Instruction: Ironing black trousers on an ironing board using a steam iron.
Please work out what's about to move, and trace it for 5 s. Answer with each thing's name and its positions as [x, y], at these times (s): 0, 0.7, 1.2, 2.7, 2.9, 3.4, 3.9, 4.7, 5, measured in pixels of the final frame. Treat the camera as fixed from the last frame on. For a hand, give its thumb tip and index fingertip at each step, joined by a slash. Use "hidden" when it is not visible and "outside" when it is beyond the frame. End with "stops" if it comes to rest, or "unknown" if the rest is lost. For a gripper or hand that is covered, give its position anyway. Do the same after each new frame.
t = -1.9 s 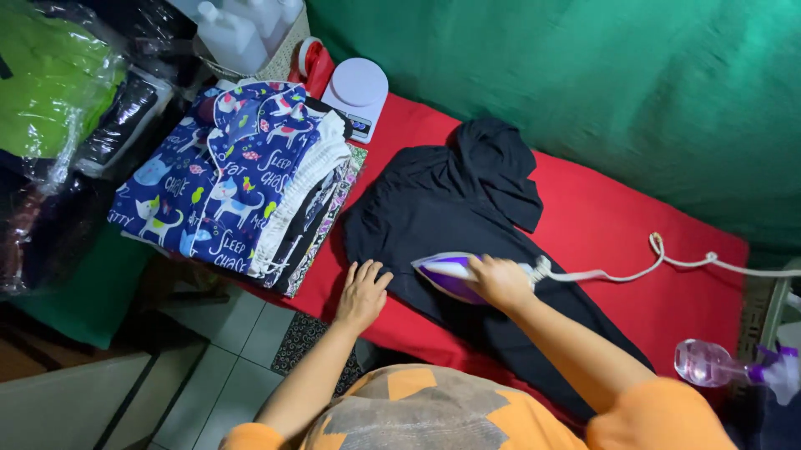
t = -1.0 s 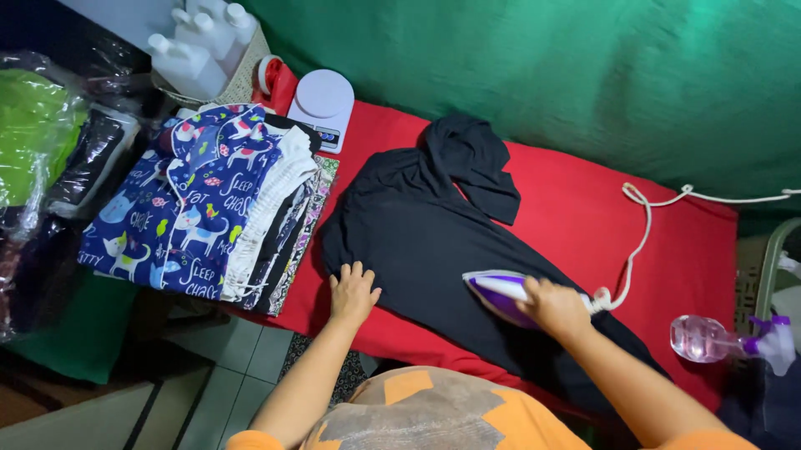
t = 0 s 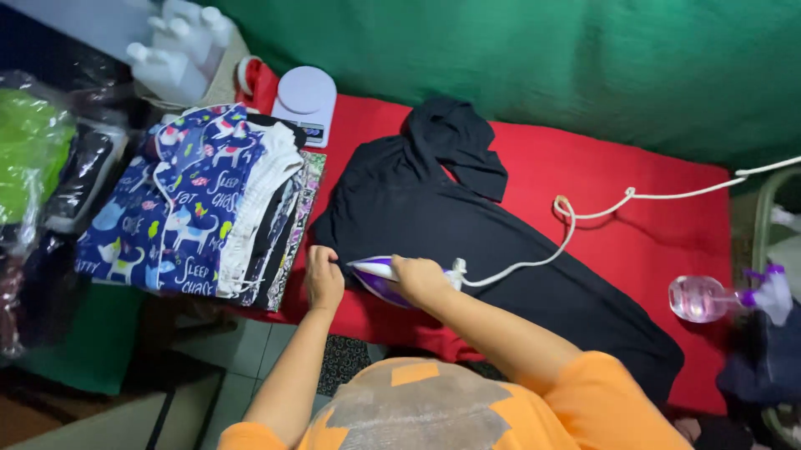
purple and white steam iron: [396, 279] [465, 292] [583, 208] hidden hidden [605, 208] stops
black trousers: [457, 238] [474, 241] [473, 242] [489, 233] [489, 233] [486, 243] [491, 246] [514, 272] [508, 274]
left hand: [333, 265]/[337, 259] [364, 273]/[364, 265] [375, 209]/[369, 207] [353, 174]/[350, 166] [343, 177]/[348, 166] [411, 236]/[417, 221] [399, 182]/[401, 178] [468, 228]/[490, 222] [464, 190]/[465, 193]
right hand: [397, 282]/[404, 267] [468, 296]/[482, 283] [580, 188]/[594, 186] [600, 256]/[589, 256] [557, 248]/[542, 235] [557, 283]/[564, 271] [580, 257]/[599, 238] [589, 301]/[590, 292] [601, 291]/[600, 284]

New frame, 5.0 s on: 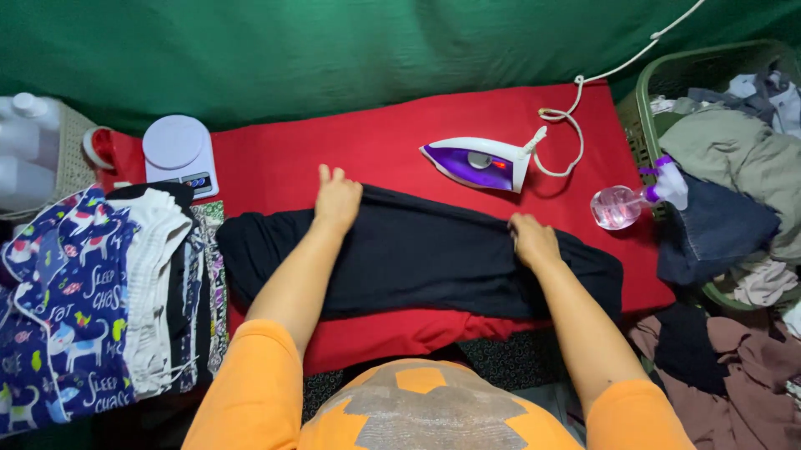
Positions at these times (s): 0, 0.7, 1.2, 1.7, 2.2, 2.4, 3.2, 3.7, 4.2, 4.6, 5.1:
black trousers: [423, 256] [420, 256] [359, 239] [346, 233] [356, 230] [343, 229] [353, 231] [355, 231] [354, 239] [350, 240] [347, 234]
left hand: [350, 193]/[354, 195] [356, 190]/[362, 180] [302, 194]/[308, 182] [406, 246]/[409, 236] [355, 240]/[356, 226] [369, 235]/[369, 219] [357, 266]/[362, 264] [393, 294]/[402, 274] [419, 301]/[429, 286] [420, 299]/[427, 286] [370, 284]/[380, 278]
right hand: [513, 236]/[511, 228] [426, 293]/[420, 279] [428, 249]/[427, 239] [452, 229]/[462, 216] [440, 200]/[442, 198] [385, 249]/[393, 217] [492, 253]/[489, 254] [494, 247]/[506, 248] [484, 218]/[492, 220] [498, 219]/[500, 217] [490, 276]/[497, 272]

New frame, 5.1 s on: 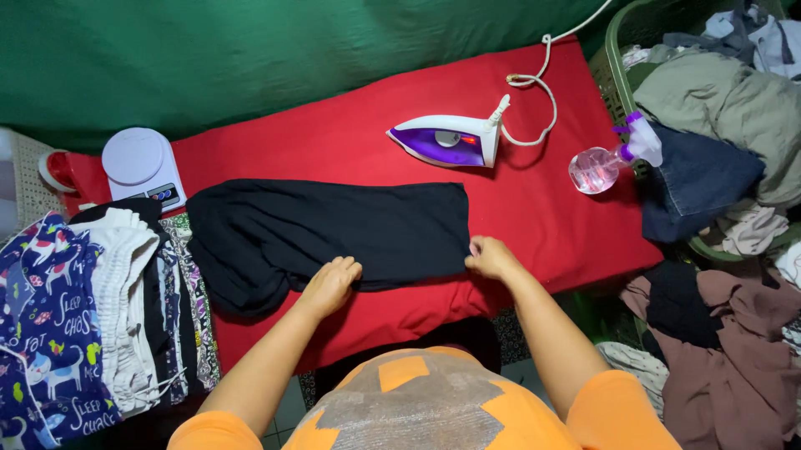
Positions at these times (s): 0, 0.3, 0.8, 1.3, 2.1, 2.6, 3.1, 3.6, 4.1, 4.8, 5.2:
purple and white steam iron: [447, 140] [447, 140] [447, 140] [447, 140] [447, 140] [447, 140] [413, 145] [393, 167] [336, 237] [328, 281] [298, 286]
black trousers: [323, 235] [326, 238] [323, 238] [328, 236] [322, 230] [322, 230] [322, 230] [287, 252] [299, 257] [306, 266] [295, 273]
left hand: [347, 285]/[356, 277] [353, 290]/[362, 278] [357, 290]/[368, 272] [344, 285]/[349, 275] [385, 328]/[384, 322] [397, 306]/[404, 278] [415, 311]/[430, 286] [299, 298]/[280, 303] [295, 308]/[288, 310] [286, 297]/[277, 304] [283, 301]/[266, 305]
right hand: [469, 261]/[476, 256] [451, 207]/[454, 202] [465, 194]/[470, 189] [470, 268]/[470, 260] [525, 281]/[511, 289] [511, 282]/[525, 280] [439, 167]/[430, 151] [399, 157]/[409, 137] [349, 222]/[349, 199] [355, 259]/[345, 239] [310, 261]/[313, 241]

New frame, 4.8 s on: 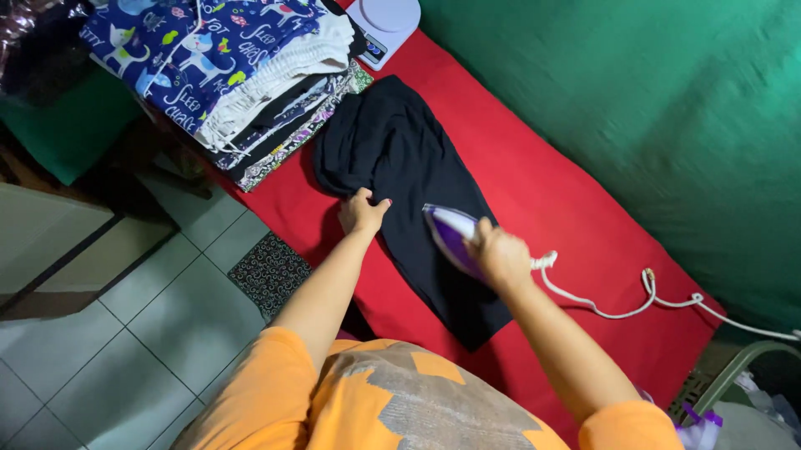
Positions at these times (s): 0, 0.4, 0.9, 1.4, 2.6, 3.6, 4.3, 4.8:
purple and white steam iron: [464, 243] [450, 221] [417, 250] [521, 283] [483, 263] [558, 178] stops
black trousers: [413, 200] [404, 195] [423, 202] [434, 208] [434, 208] [440, 202] [461, 202] [550, 224]
left hand: [386, 202]/[372, 197] [383, 203]/[366, 189] [369, 209]/[365, 198] [438, 282]/[431, 231] [426, 283]/[426, 281] [466, 260]/[464, 252] [455, 235]/[470, 218] [388, 146]/[400, 142]
right hand: [472, 246]/[485, 227] [449, 210]/[464, 200] [416, 254]/[429, 235] [527, 292]/[544, 280] [488, 266]/[499, 250] [455, 275]/[462, 248] [595, 256]/[586, 247] [690, 277]/[688, 270]

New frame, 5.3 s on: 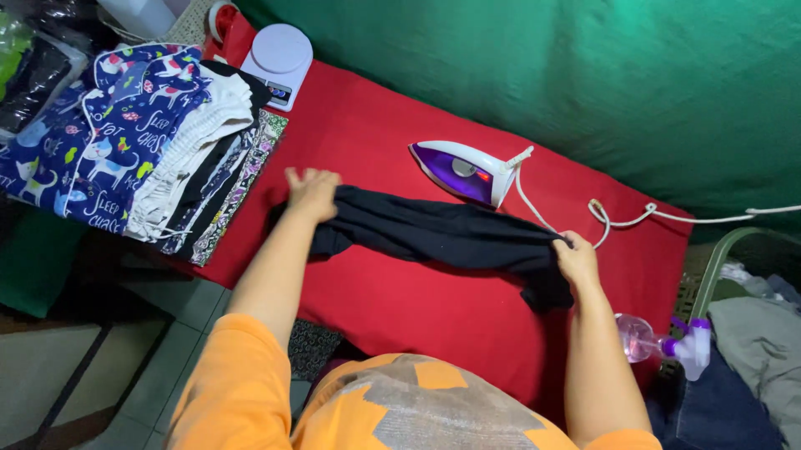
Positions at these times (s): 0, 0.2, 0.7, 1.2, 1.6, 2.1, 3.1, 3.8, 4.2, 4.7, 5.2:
purple and white steam iron: [463, 171] [463, 171] [463, 171] [463, 171] [463, 171] [463, 171] [464, 184] [437, 267] [405, 176] [394, 263] [371, 261]
black trousers: [432, 235] [431, 235] [454, 246] [466, 217] [417, 118] [389, 221] [383, 242] [387, 236] [401, 249] [395, 225] [408, 250]
left hand: [331, 204]/[335, 183] [394, 219]/[396, 189] [431, 221]/[460, 201] [329, 122]/[342, 118] [301, 91]/[318, 82] [257, 177]/[262, 179] [469, 368]/[483, 334] [346, 276]/[319, 261] [348, 266]/[326, 264] [326, 251]/[313, 251] [319, 256]/[301, 254]
right hand: [554, 243]/[551, 239] [565, 247]/[562, 243] [590, 251]/[586, 246] [607, 233]/[604, 224] [585, 253]/[581, 236] [440, 326]/[438, 310] [478, 175]/[476, 156] [449, 275]/[451, 251] [397, 170]/[414, 156] [392, 261]/[407, 245] [363, 258]/[379, 240]

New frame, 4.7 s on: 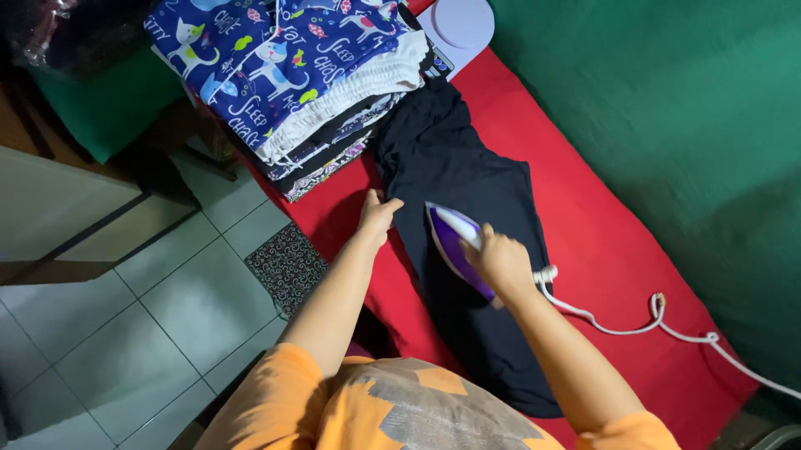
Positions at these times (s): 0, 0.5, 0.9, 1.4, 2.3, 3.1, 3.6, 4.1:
purple and white steam iron: [467, 249] [446, 235] [470, 333] [414, 210] [497, 177] [527, 227] [532, 222] [593, 229]
black trousers: [476, 212] [475, 242] [465, 238] [472, 247] [472, 241] [472, 241] [472, 241] [465, 242]
left hand: [400, 199]/[386, 192] [390, 200]/[376, 188] [386, 199]/[372, 186] [374, 196]/[374, 177] [449, 276]/[435, 229] [443, 262]/[437, 226] [430, 301]/[452, 255] [432, 281]/[459, 274]
right hand: [466, 246]/[486, 240] [442, 228]/[462, 220] [473, 345]/[486, 326] [406, 210]/[425, 195] [502, 174]/[516, 160] [534, 240]/[549, 221] [538, 218]/[555, 212] [528, 249]/[554, 247]

